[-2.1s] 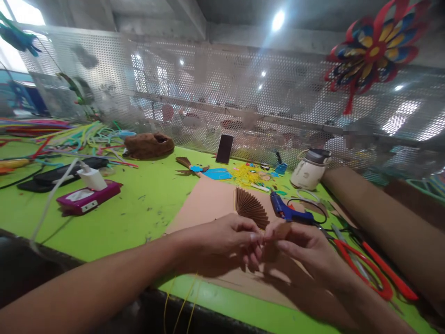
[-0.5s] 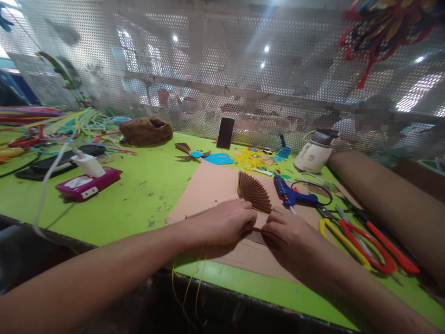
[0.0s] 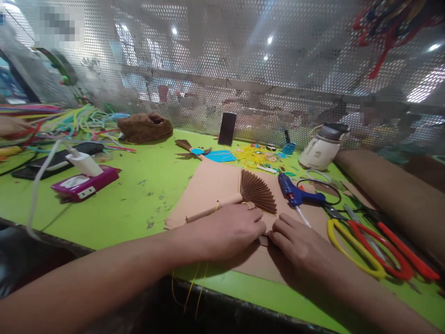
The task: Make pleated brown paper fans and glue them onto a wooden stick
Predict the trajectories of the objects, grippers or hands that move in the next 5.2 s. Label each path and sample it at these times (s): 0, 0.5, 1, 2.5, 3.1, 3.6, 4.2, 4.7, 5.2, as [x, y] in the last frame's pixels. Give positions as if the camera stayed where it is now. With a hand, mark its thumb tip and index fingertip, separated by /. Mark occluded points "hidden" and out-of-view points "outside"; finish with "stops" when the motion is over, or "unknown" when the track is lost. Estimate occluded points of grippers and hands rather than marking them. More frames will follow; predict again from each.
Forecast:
pleated brown paper strip: [265, 235] [263, 225] [266, 231] [275, 231] [273, 231] [275, 226] [286, 219] [263, 226] [260, 229]
left hand: [261, 239]/[255, 240] [263, 218]/[252, 234] [269, 229]/[256, 249] [273, 231]/[257, 247] [278, 228]/[260, 241] [277, 225]/[264, 237] [273, 218]/[271, 231] [266, 227]/[264, 234] [258, 226]/[252, 234]
right hand: [273, 244]/[274, 253] [276, 244]/[276, 254] [277, 232]/[270, 227] [280, 229]/[291, 247] [278, 233]/[291, 252] [289, 219]/[292, 237] [284, 223]/[278, 231] [263, 231]/[263, 242] [267, 232]/[266, 239]

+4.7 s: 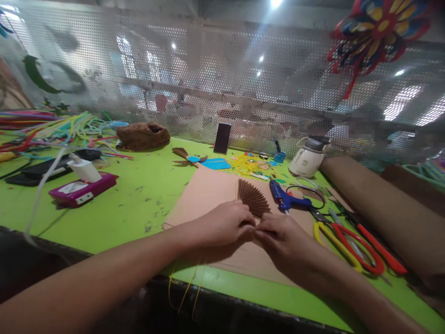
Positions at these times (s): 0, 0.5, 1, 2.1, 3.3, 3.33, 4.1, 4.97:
pleated brown paper strip: [255, 228] [253, 232] [252, 236] [253, 238] [256, 231] [257, 230] [262, 230] [263, 229]
left hand: [257, 229]/[256, 236] [250, 229]/[246, 237] [251, 233]/[248, 240] [249, 241]/[243, 242] [261, 228]/[252, 246] [261, 228]/[251, 245] [261, 232]/[257, 244] [260, 234]/[249, 241]
right hand: [255, 233]/[255, 245] [258, 235]/[258, 241] [257, 235]/[260, 244] [265, 245]/[266, 254] [266, 241]/[256, 232] [268, 239]/[258, 228] [264, 230]/[272, 245] [273, 224]/[282, 237]

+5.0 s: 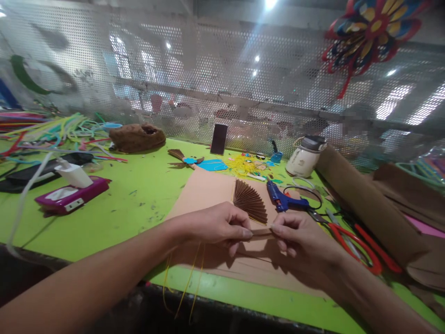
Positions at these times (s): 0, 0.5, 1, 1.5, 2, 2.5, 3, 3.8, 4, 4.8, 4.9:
pleated brown paper strip: [261, 233] [267, 221] [272, 236] [251, 240] stops
left hand: [258, 239]/[247, 246] [258, 228]/[248, 238] [266, 234]/[263, 247] [248, 236]/[254, 242] [253, 237]/[247, 242] [250, 237]/[246, 243] [251, 239]/[244, 243] [244, 239]/[239, 242] [244, 241]/[239, 244] [244, 243]/[240, 246] [243, 235]/[243, 240]
right hand: [271, 227]/[281, 240] [284, 212]/[278, 220] [271, 231]/[272, 245] [258, 242]/[256, 252] [256, 238]/[255, 249] [256, 238]/[256, 250] unknown

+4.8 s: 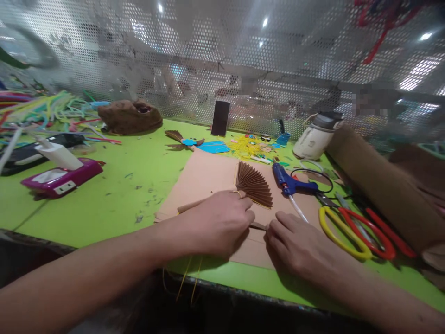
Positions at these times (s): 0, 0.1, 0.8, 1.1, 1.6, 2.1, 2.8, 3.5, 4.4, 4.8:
pleated brown paper strip: [257, 225] [257, 225] [258, 202] [255, 198] [260, 201] [260, 200] [261, 205] [267, 204] [261, 198] [262, 191]
left hand: [246, 228]/[242, 230] [246, 219]/[245, 225] [263, 206]/[252, 217] [255, 204]/[252, 211] [258, 203]/[247, 213] [255, 207]/[255, 210] [256, 216]/[253, 214] [266, 210]/[250, 215] [263, 211]/[268, 210] [261, 205]/[261, 212]
right hand: [269, 241]/[274, 248] [269, 239]/[273, 245] [273, 208]/[262, 189] [256, 195]/[261, 207] [264, 197]/[271, 212] [271, 198]/[274, 208] [271, 206]/[274, 219] [277, 204]/[280, 218] [271, 186]/[275, 206] [273, 196]/[269, 179]

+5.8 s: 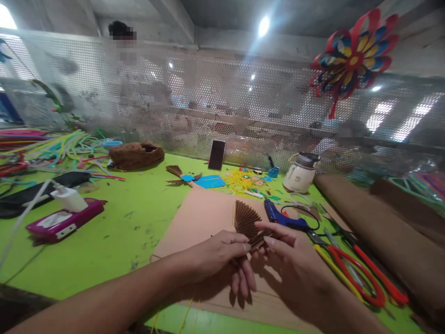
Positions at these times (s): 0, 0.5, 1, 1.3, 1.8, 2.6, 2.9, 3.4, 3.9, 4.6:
left hand: [254, 249]/[260, 264] [253, 241]/[258, 254] [251, 238]/[255, 249] [248, 233]/[253, 246] [249, 234]/[255, 245] [255, 242]/[253, 248] [254, 241]/[250, 249] [247, 241]/[248, 246] [249, 239]/[241, 243] [252, 238]/[242, 242]
right hand: [266, 238]/[260, 224] [265, 238]/[258, 229] [264, 241]/[259, 225] [264, 242]/[259, 226] [264, 243]/[258, 225] [264, 241]/[260, 227] [264, 243]/[258, 226] [261, 246]/[256, 228] [259, 250]/[255, 225] [260, 250]/[254, 225]

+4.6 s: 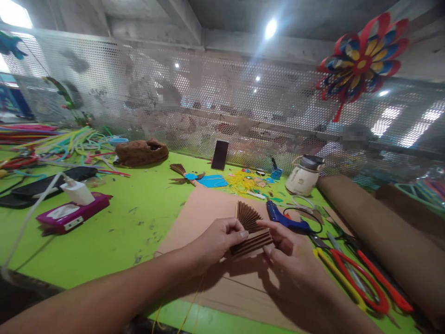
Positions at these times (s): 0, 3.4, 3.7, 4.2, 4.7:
pleated brown paper strip: [252, 243] [253, 242] [253, 243] [261, 254] [259, 235]
left hand: [254, 237]/[244, 241] [255, 236]/[257, 249] [256, 232]/[263, 251] [263, 256]/[269, 285] [260, 244]/[262, 270]
right hand: [262, 249]/[257, 224] [262, 242]/[259, 242] [263, 242]/[261, 241] [264, 240]/[262, 226] [261, 241]/[258, 247]

